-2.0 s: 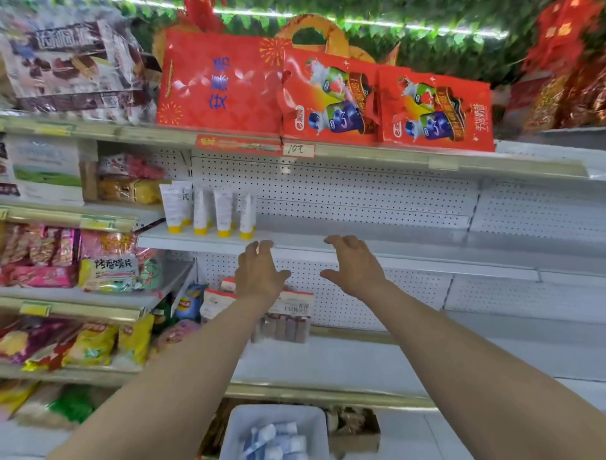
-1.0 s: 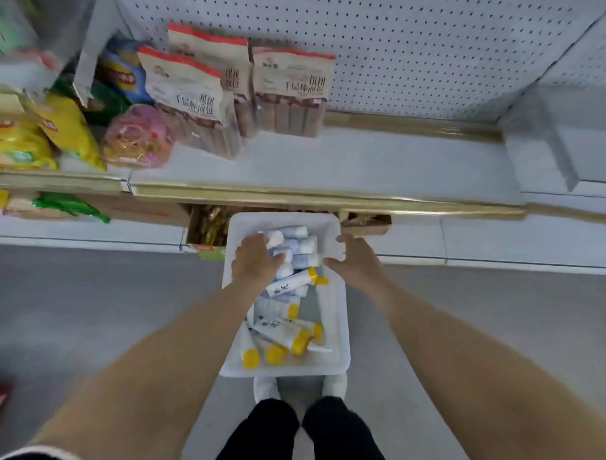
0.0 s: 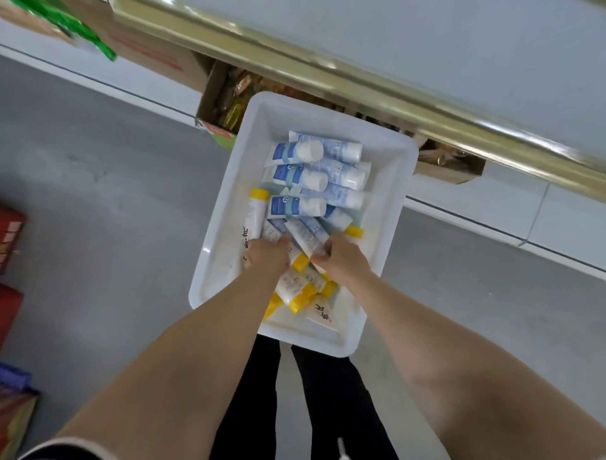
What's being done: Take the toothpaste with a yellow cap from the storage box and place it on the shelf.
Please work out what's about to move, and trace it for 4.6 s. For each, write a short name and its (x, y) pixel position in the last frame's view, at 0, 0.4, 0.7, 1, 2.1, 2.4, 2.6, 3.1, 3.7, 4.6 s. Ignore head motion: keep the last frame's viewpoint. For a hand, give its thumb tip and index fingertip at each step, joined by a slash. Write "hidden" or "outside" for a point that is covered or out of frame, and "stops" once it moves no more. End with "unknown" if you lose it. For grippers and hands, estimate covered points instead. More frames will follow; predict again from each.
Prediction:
white tube with yellow cap: (284, 247) (293, 242) (300, 255) (295, 177) hidden hidden hidden hidden hidden hidden
white tube with yellow cap: (309, 244) (334, 236) (351, 254) (420, 187) hidden hidden hidden hidden hidden hidden
left hand: (288, 230)/(273, 249) (296, 231)/(275, 249) (311, 255)/(297, 262) (308, 177)/(310, 186) unknown
right hand: (310, 257)/(322, 239) (320, 235)/(331, 243) (347, 251)/(343, 256) (398, 194)/(395, 195) unknown

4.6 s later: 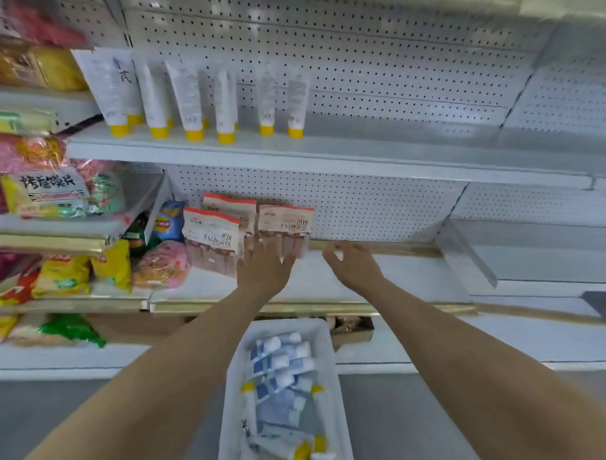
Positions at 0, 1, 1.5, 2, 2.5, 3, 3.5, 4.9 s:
white tube with yellow cap: outside outside (254, 454) (254, 431) (260, 299) (256, 119) (261, 104) (263, 107)
white tube with yellow cap: (287, 444) (287, 444) (279, 446) (296, 414) (310, 308) (349, 120) (310, 110) (303, 112)
left hand: (292, 250)/(271, 243) (274, 407)/(264, 419) (263, 436)/(242, 443) (266, 420)/(255, 440) (273, 307)/(269, 299) (269, 138)/(254, 131) (271, 121)/(259, 114) (280, 151)/(249, 126)
right hand: (323, 248)/(334, 249) (289, 408)/(297, 413) (281, 452)/(290, 449) (299, 410)/(297, 419) (314, 305)/(302, 312) (332, 144)/(332, 130) (304, 126)/(305, 113) (321, 160)/(342, 116)

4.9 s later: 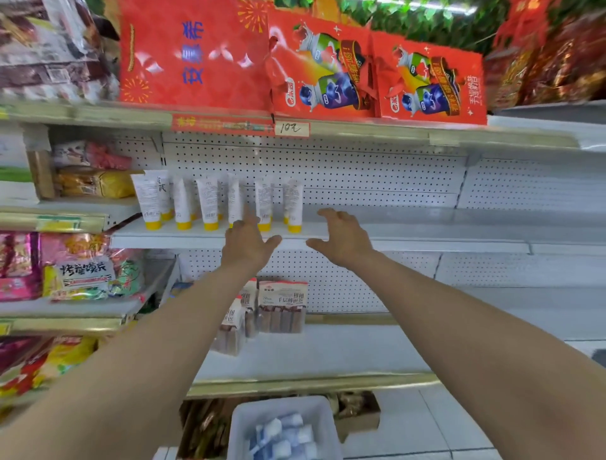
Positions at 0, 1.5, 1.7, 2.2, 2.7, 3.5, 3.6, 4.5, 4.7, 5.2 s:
white tube with yellow cap: hidden outside outside outside (283, 370) (335, 200) (335, 199) (317, 197) stops
white tube with yellow cap: hidden outside outside outside (323, 353) (371, 199) (368, 198) (342, 202) stops
left hand: (279, 235)/(256, 219) outside outside outside (290, 370)/(290, 367) (341, 212)/(331, 204) (340, 209)/(330, 203) (319, 208)/(312, 201) (320, 209)/(311, 204) (340, 207)/(323, 208)
right hand: (308, 240)/(321, 210) outside outside outside (324, 356)/(324, 358) (363, 210)/(370, 202) (360, 208)/(368, 198) (337, 212)/(343, 205) (338, 211)/(345, 204) (359, 203)/(369, 199)

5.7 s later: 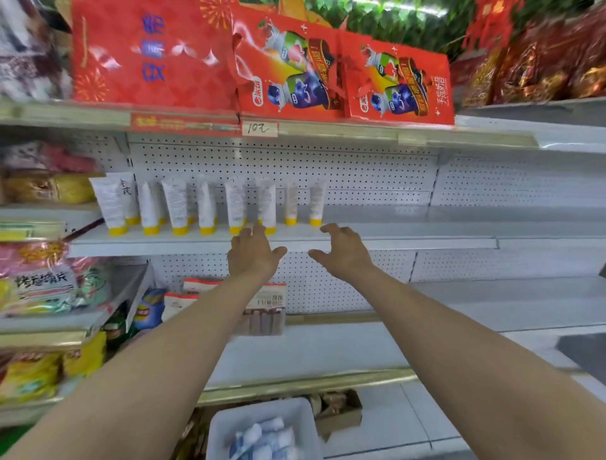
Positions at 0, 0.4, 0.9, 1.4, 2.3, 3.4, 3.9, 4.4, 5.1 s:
white tube with yellow cap: outside outside outside outside outside (292, 210) stops
white tube with yellow cap: outside outside outside outside (299, 457) (331, 209) (321, 212) stops
left hand: (284, 245)/(262, 227) (261, 310)/(241, 293) (255, 447)/(235, 444) outside (256, 457)/outside (298, 215)/(290, 213) (301, 215)/(294, 213) (300, 216)/(296, 217) (293, 216)/(268, 206)
right hand: (310, 250)/(323, 227) (289, 310)/(298, 286) (281, 442)/(289, 429) outside (286, 449)/outside (323, 215)/(331, 209) (316, 218)/(324, 211) (317, 218)/(325, 212) (324, 215)/(340, 199)

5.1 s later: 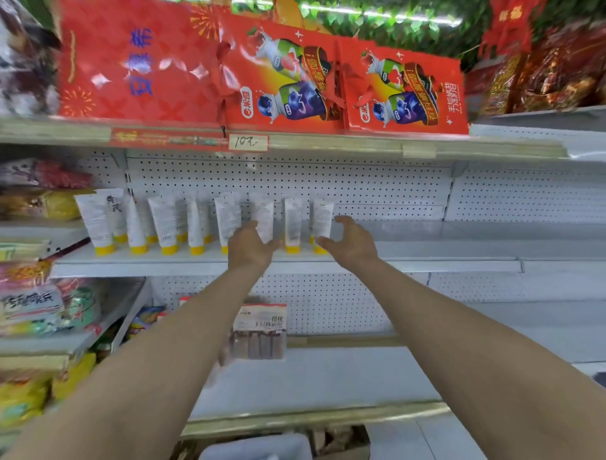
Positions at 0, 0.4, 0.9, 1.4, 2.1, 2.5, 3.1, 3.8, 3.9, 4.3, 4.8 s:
white tube with yellow cap: outside outside outside outside outside outside (224, 456) (314, 269) (329, 251) (364, 218) (352, 221)
white tube with yellow cap: outside outside outside outside outside outside (286, 457) (379, 244) (389, 229) (396, 210) (376, 222)
left hand: (283, 237)/(257, 225) (252, 296)/(224, 277) (243, 427)/(218, 424) outside outside outside (226, 437)/(220, 442) (320, 274)/(317, 260) (337, 257)/(330, 241) (370, 222)/(360, 214) (360, 232)/(349, 226)
right hand: (317, 237)/(337, 218) (289, 307)/(311, 275) (271, 428)/(288, 403) outside outside outside outside (368, 263)/(373, 251) (377, 245)/(384, 235) (389, 224)/(395, 214) (372, 233)/(376, 224)

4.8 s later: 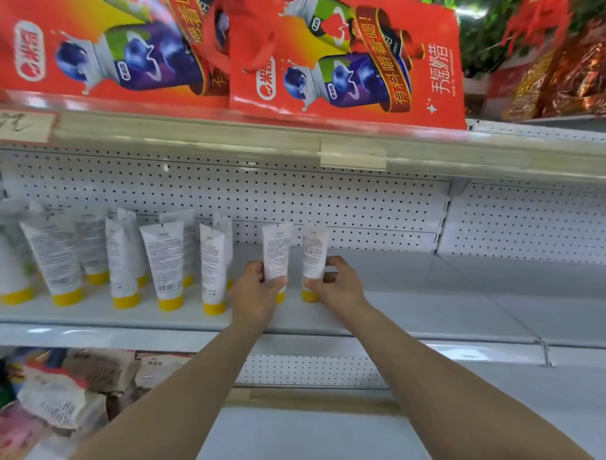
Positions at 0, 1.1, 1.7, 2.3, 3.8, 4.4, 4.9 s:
white tube with yellow cap: (276, 260) (265, 251) (265, 250) (237, 279) hidden hidden hidden
white tube with yellow cap: (313, 263) (301, 256) (301, 258) (283, 282) hidden hidden hidden
left hand: (285, 278)/(272, 267) (271, 263)/(256, 254) (271, 265)/(258, 260) (240, 361)/(218, 311) outside outside outside
right hand: (304, 281)/(316, 264) (293, 269)/(301, 266) (292, 269)/(303, 263) (284, 346)/(314, 299) outside outside outside

